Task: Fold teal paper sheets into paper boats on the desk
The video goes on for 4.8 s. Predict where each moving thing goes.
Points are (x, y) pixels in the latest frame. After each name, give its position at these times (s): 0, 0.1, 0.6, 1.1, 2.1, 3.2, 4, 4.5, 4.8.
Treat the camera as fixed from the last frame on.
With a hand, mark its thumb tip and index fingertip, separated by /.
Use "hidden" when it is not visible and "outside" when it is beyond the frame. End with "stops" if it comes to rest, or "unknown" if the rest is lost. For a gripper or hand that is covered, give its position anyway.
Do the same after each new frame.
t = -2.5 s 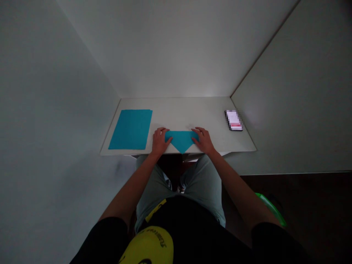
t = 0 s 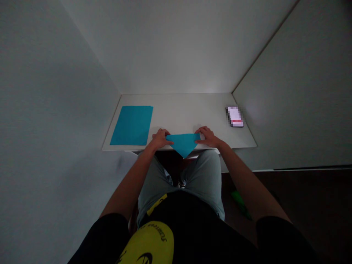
teal folded paper boat: (184, 144) (184, 144) (184, 146) (184, 147) (184, 129) (185, 131) (182, 131) (180, 136) (183, 137)
left hand: (172, 143)/(169, 136) (173, 143)/(168, 136) (172, 142)/(169, 133) (170, 146)/(173, 143) (176, 136)/(174, 132) (174, 136)/(172, 137) (173, 136)/(172, 132) (175, 137)/(177, 129) (179, 143)/(184, 139)
right hand: (195, 141)/(195, 134) (195, 141)/(195, 134) (195, 141)/(194, 140) (196, 150)/(193, 144) (196, 134)/(196, 131) (191, 131)/(192, 125) (184, 130)/(187, 122) (187, 139)/(182, 136) (190, 140)/(187, 139)

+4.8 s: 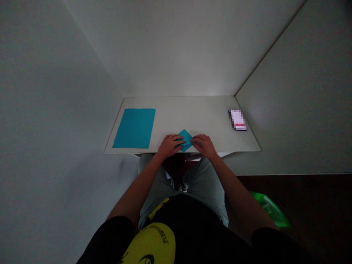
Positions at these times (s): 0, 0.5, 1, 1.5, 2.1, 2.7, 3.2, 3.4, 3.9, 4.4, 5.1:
teal folded paper boat: (185, 140) (185, 142) (185, 144) (187, 142) (187, 133) (187, 133) (191, 137) stops
left hand: (181, 146)/(186, 142) (178, 139)/(180, 133) (183, 153)/(185, 139) (179, 142)/(182, 139) (182, 136)/(179, 130) (186, 142)/(186, 131) (193, 144)/(189, 130) (192, 144)/(189, 130) (191, 141)/(189, 131) (191, 142)/(190, 133) (189, 141)/(190, 134)
right hand: (192, 143)/(189, 142) (191, 140)/(191, 141) (192, 147)/(187, 140) (193, 143)/(191, 140) (194, 133)/(194, 130) (185, 134)/(188, 125) (188, 133)/(188, 129) (189, 134)/(189, 130) (192, 134)/(192, 129) stops

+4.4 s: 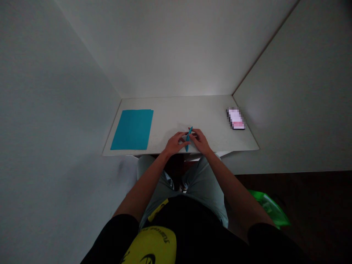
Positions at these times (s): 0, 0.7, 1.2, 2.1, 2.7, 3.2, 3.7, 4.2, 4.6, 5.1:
teal folded paper boat: (188, 139) (189, 137) (186, 136) (186, 136) (188, 132) (186, 133) (186, 134) (182, 133) (178, 133) (179, 136)
left hand: (189, 142)/(188, 134) (188, 141)/(188, 134) (184, 140)/(185, 133) (183, 137)/(181, 131) (177, 129)/(178, 133) (183, 135)/(180, 132) (174, 128)/(174, 138) (164, 125)/(170, 129) (164, 125)/(167, 132) (165, 128)/(169, 130)
right hand: (189, 135)/(188, 129) (190, 135)/(188, 128) (187, 139)/(188, 128) (190, 137)/(190, 131) (196, 131)/(197, 133) (195, 132)/(198, 132) (193, 133)/(196, 136) (199, 131)/(190, 131) (190, 136)/(188, 133) (191, 137)/(189, 136)

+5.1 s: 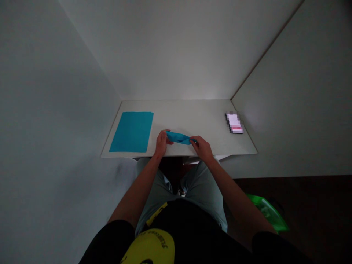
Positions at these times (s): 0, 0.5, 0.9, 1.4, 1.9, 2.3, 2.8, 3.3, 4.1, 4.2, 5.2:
teal folded paper boat: (179, 139) (179, 141) (195, 128) (222, 105) (216, 104) stops
teal paper sheet: (133, 132) (133, 132) (133, 132) (133, 132) (133, 132) (133, 132) (133, 133) (133, 133) (185, 145) (187, 146) (184, 138)
left hand: (165, 131)/(169, 133) (169, 132)/(169, 134) (170, 132)/(168, 131) (173, 134)/(171, 135) (173, 134)/(171, 134) (148, 148)/(143, 140) (139, 153)/(141, 146) (138, 142)/(137, 145) (177, 179)/(178, 149) (171, 180)/(174, 149) (187, 156)/(185, 142)
right hand: (191, 140)/(189, 139) (187, 150)/(187, 148) (203, 140)/(199, 137) (219, 113)/(216, 114) (193, 131)/(193, 124) (192, 141)/(190, 137) (191, 141)/(189, 139) (191, 141)/(189, 139) (197, 154)/(193, 146) (198, 155)/(195, 145) (191, 154)/(191, 141)

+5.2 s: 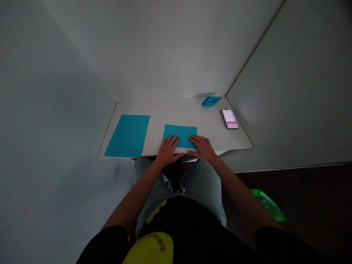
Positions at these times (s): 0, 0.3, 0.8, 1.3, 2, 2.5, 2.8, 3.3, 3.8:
teal paper sheet: (180, 136) (180, 142) (180, 140) (181, 140) stops
left hand: (184, 154)/(181, 139) (181, 157)/(179, 143) (177, 155)/(181, 144) (175, 142)/(170, 137) (175, 143)/(183, 143) (178, 155)/(178, 144) (176, 151)/(177, 149) (172, 144)/(172, 144) (175, 143)/(176, 140)
right hand: (188, 151)/(188, 139) (194, 153)/(188, 148) (187, 145)/(183, 140) (184, 148)/(184, 139) (187, 146)/(182, 141) (181, 144)/(184, 136) (181, 145)/(185, 137) (184, 149)/(187, 139) (192, 141)/(190, 137)

